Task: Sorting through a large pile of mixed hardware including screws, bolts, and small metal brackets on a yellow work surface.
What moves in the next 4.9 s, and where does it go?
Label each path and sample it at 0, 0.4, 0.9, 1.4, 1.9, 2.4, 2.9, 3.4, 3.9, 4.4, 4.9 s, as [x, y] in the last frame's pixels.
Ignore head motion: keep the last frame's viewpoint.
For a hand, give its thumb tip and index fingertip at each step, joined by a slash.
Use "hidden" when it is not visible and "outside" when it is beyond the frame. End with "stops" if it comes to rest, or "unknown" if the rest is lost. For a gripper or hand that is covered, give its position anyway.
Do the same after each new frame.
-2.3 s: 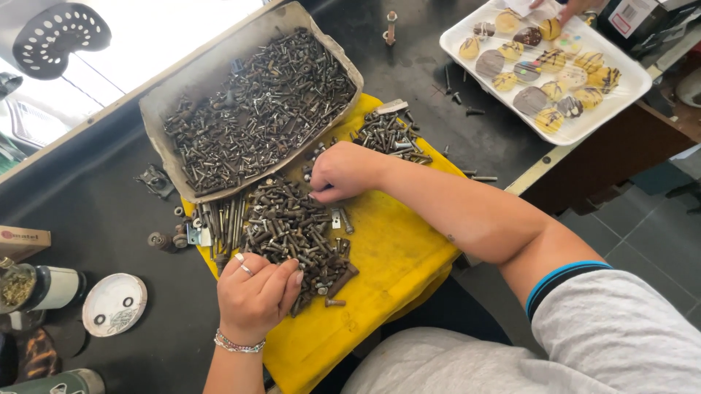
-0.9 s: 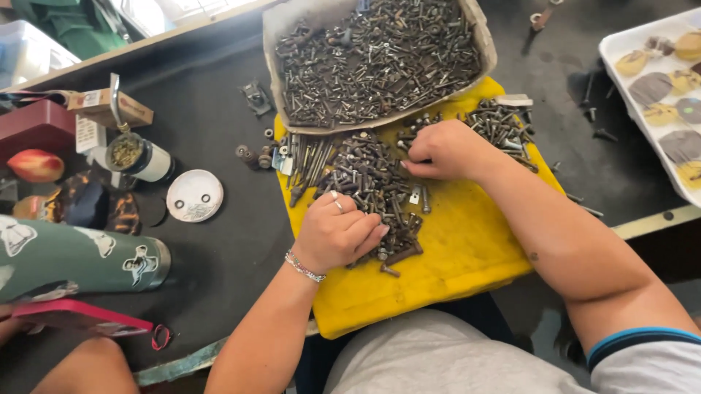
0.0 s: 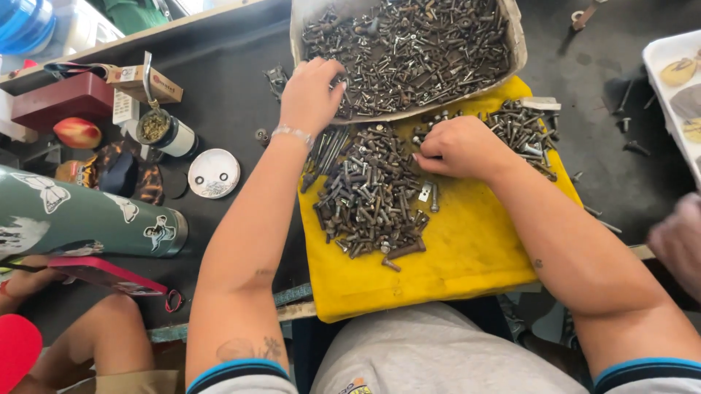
left hand: [342, 84]/[342, 76] [357, 72]/[364, 58] [348, 77]/[353, 54] [355, 72]/[353, 56] [362, 74]/[358, 60] [310, 81]/[321, 62] [310, 82]/[328, 64] [343, 102]/[338, 76] [336, 96]/[336, 74] [332, 94]/[334, 80] [325, 89]/[338, 77]

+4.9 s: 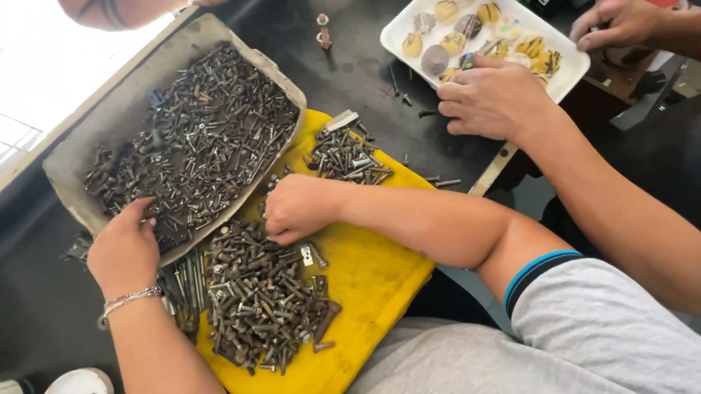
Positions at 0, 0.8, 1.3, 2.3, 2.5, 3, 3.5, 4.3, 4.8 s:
left hand: [144, 224]/[151, 204] [146, 228]/[156, 207] [147, 229]/[154, 210] [153, 217]/[142, 200] [162, 216]/[138, 189] [187, 250]/[168, 218] [213, 287]/[235, 243] [152, 219]/[128, 197] [157, 217]/[140, 199]
right hand: [270, 232]/[292, 227] [270, 235]/[292, 227] [271, 235]/[293, 226] [267, 238]/[288, 223] [269, 238]/[291, 221] [267, 237]/[295, 223] [273, 230]/[299, 219] [263, 245]/[284, 229] [264, 238]/[285, 228]

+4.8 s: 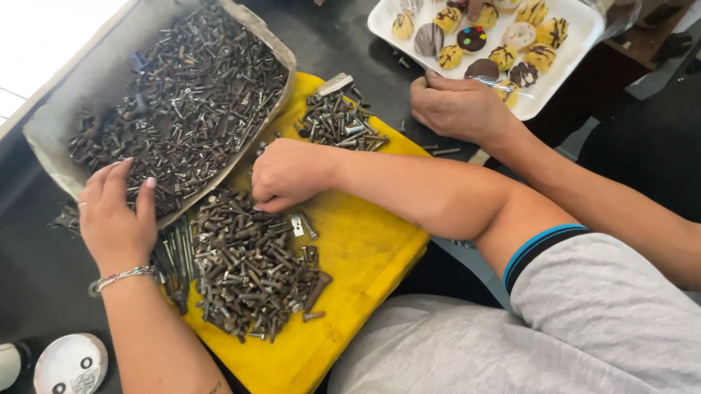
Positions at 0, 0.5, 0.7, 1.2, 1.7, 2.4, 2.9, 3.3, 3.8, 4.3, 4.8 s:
yellow pastry with chocolate drizzle: [507, 93] [507, 93] [507, 93] [507, 93] [507, 93] [507, 93] [507, 93] [507, 93] [487, 90] [460, 205] outside
right hand: [257, 202]/[279, 193] [255, 202]/[279, 192] [254, 202]/[278, 193] [254, 201]/[279, 191] [249, 213]/[269, 188] [414, 263]/[400, 234] [508, 152]/[506, 124] [477, 76]/[517, 85] [485, 75]/[509, 72] [469, 134]/[510, 114] outside/[465, 388]

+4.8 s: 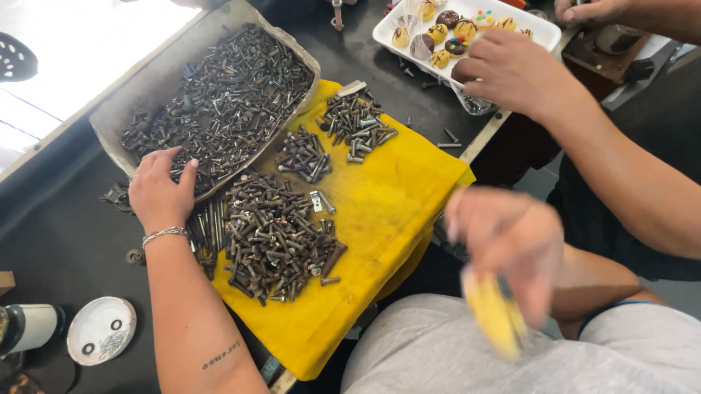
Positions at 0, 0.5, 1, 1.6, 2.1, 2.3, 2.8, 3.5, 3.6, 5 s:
yellow pastry with chocolate drizzle: [493, 313] hidden hidden hidden [412, 241] [411, 228] [409, 238] [399, 232] [393, 223] [385, 187]
right hand: [514, 312]/[477, 279] outside/[496, 389] [550, 384]/[492, 385] [534, 373]/[484, 383] [448, 263]/[407, 239] [442, 253]/[408, 226] [437, 260]/[406, 234] [420, 249]/[399, 227] [414, 241]/[397, 220] [392, 202]/[388, 182]

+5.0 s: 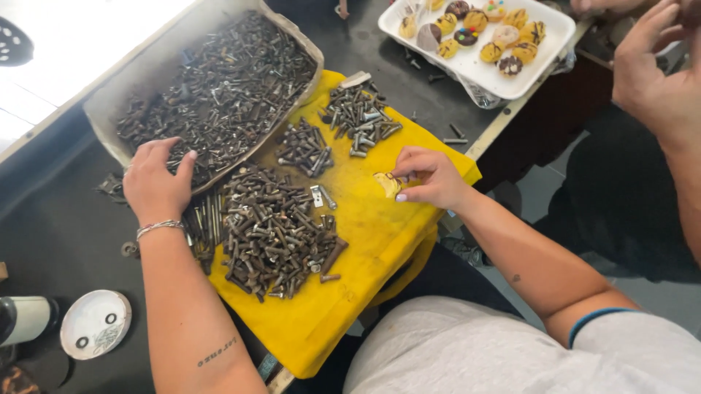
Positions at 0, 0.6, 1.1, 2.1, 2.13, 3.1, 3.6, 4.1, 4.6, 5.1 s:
yellow pastry with chocolate drizzle: [388, 184] [394, 177] [399, 177] [393, 183] [393, 184] [394, 184] [396, 180] [395, 183] [415, 162] [415, 166]
right hand: [394, 199]/[390, 179] [403, 189]/[394, 173] [402, 190]/[395, 171] [397, 198]/[391, 176] [398, 199]/[391, 176] [399, 199]/[391, 175] [401, 194]/[392, 170] [400, 198]/[392, 173] [417, 179]/[411, 159] [418, 180]/[408, 162]

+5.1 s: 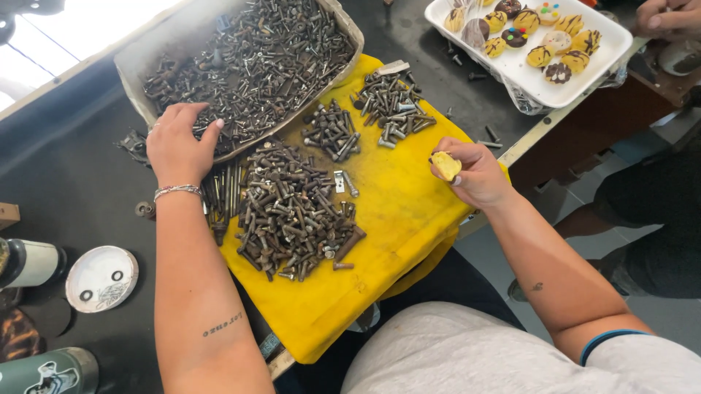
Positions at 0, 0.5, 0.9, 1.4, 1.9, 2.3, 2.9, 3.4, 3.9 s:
yellow pastry with chocolate drizzle: [446, 165] [442, 163] [439, 167] [428, 171] [477, 311] outside outside [457, 212] [456, 167]
right hand: [447, 180]/[439, 160] [448, 177]/[437, 163] [445, 181]/[435, 166] [434, 187]/[430, 171] [500, 316]/[447, 290] outside/[486, 389] outside [469, 230]/[475, 193] [461, 184]/[476, 157]

